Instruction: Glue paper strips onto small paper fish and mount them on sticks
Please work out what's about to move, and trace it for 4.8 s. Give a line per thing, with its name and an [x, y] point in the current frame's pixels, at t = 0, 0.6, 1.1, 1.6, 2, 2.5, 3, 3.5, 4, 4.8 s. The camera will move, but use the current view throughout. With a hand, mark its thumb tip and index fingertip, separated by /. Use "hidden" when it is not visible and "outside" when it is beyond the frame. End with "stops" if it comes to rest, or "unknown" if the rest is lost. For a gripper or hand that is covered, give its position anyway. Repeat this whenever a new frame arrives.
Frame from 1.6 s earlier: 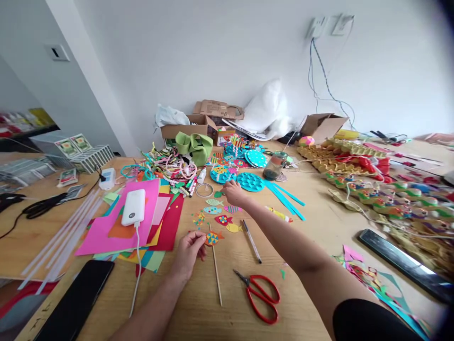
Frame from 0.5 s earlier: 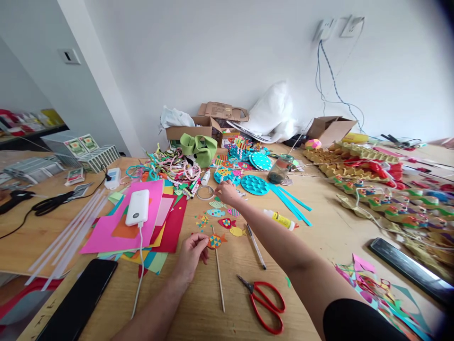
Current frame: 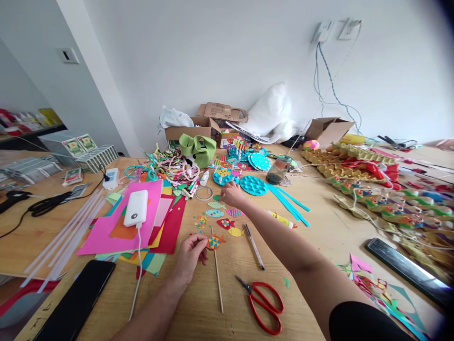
orange patterned paper fish: [214, 242] [215, 242] [230, 217] [242, 200] [235, 202] hidden hidden hidden hidden hidden
clear ballpoint pen: [254, 246] [254, 246] [254, 246] [254, 246] [254, 246] [254, 246] [254, 246] [254, 246] [254, 246] [275, 264]
left hand: [209, 239]/[208, 243] [209, 240]/[208, 242] [208, 237]/[210, 235] [210, 238]/[211, 238] [210, 239]/[211, 239] [210, 238]/[211, 240] [212, 240]/[211, 241] [213, 242]/[213, 242] [215, 244]/[215, 243] [231, 261]/[233, 249]
right hand: [219, 200]/[221, 198] [216, 223]/[220, 229] [235, 218]/[237, 220] [241, 200]/[246, 201] [238, 203]/[239, 204] [239, 203]/[240, 203] [263, 227]/[261, 225] [283, 271]/[279, 269] [271, 263]/[269, 262] [280, 272]/[284, 281]

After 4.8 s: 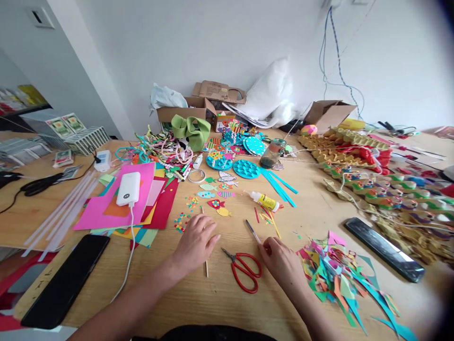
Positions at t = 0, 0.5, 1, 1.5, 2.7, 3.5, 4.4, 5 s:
glue bottle with yellow label: [266, 201] [266, 201] [266, 201] [266, 201] [262, 196] [268, 193] [274, 187] [273, 188]
left hand: [217, 235]/[220, 225] [220, 218]/[217, 208] [222, 217]/[218, 205] [227, 227]/[225, 215] unknown
right hand: [262, 245]/[265, 252] [259, 243]/[257, 243] [259, 242]/[257, 243] [261, 239]/[259, 237] [260, 201]/[259, 193] [265, 196]/[264, 187] [269, 188]/[269, 179] [268, 193]/[267, 183]

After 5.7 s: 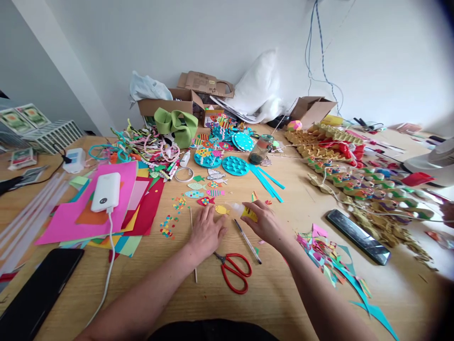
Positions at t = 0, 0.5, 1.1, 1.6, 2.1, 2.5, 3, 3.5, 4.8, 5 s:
glue bottle with yellow label: [247, 213] [239, 215] [238, 215] [239, 215] [238, 214] [238, 214] [238, 213] [239, 216] [249, 199] [247, 199]
right hand: [244, 217]/[241, 206] [238, 218]/[234, 208] [237, 219]/[235, 212] [238, 219]/[236, 212] [238, 219]/[235, 211] [238, 219]/[235, 212] [238, 218]/[235, 211] [238, 219]/[234, 210] [246, 202]/[246, 196] [244, 201]/[244, 196]

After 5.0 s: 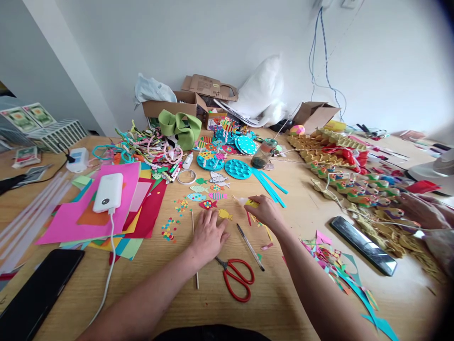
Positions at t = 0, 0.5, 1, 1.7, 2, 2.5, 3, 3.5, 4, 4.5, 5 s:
glue bottle with yellow label: [250, 203] [248, 199] [258, 209] [245, 224] [247, 222] [247, 221] [246, 222] [244, 219] [241, 216] stops
right hand: [247, 205]/[247, 200] [243, 201]/[244, 195] [251, 211]/[250, 203] [243, 226]/[238, 216] [242, 226]/[240, 215] [243, 225]/[240, 215] [244, 225]/[239, 215] [241, 224]/[237, 214] [239, 221]/[235, 211] [239, 222]/[234, 213] [238, 220]/[233, 209]

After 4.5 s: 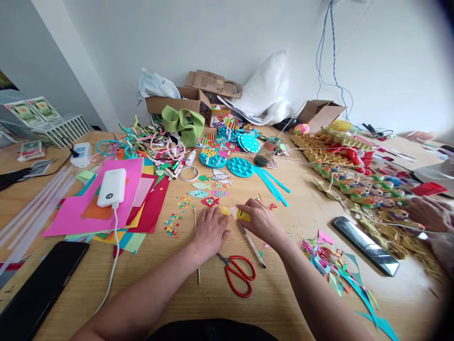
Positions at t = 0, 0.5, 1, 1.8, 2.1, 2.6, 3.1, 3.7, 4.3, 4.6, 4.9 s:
glue bottle with yellow label: [243, 214] [242, 212] [244, 216] [242, 216] [246, 217] [242, 215] [244, 215] [247, 216] [254, 207] [257, 199] [249, 198]
right hand: [241, 219]/[236, 210] [241, 217]/[236, 206] [242, 219]/[238, 211] [240, 222]/[235, 211] [242, 221]/[238, 213] [242, 220]/[236, 211] [244, 219]/[240, 211] [245, 219]/[242, 208] [250, 213]/[253, 206] [255, 201]/[262, 191] [245, 200]/[253, 191]

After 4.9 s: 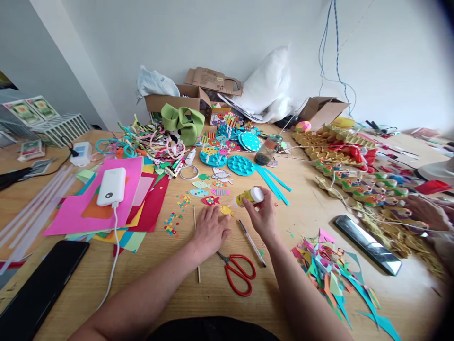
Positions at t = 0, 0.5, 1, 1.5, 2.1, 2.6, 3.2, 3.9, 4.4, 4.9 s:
glue bottle with yellow label: [249, 197] [239, 199] [237, 199] [237, 201] [242, 201] [241, 200] [243, 200] [239, 199] stops
right hand: [245, 199]/[254, 190] [235, 204]/[242, 191] [234, 203]/[240, 190] [233, 206]/[239, 194] [237, 206]/[243, 194] [236, 205]/[242, 194] [239, 204]/[244, 192] [235, 203]/[241, 192] [232, 205]/[237, 193] [231, 205]/[237, 194]

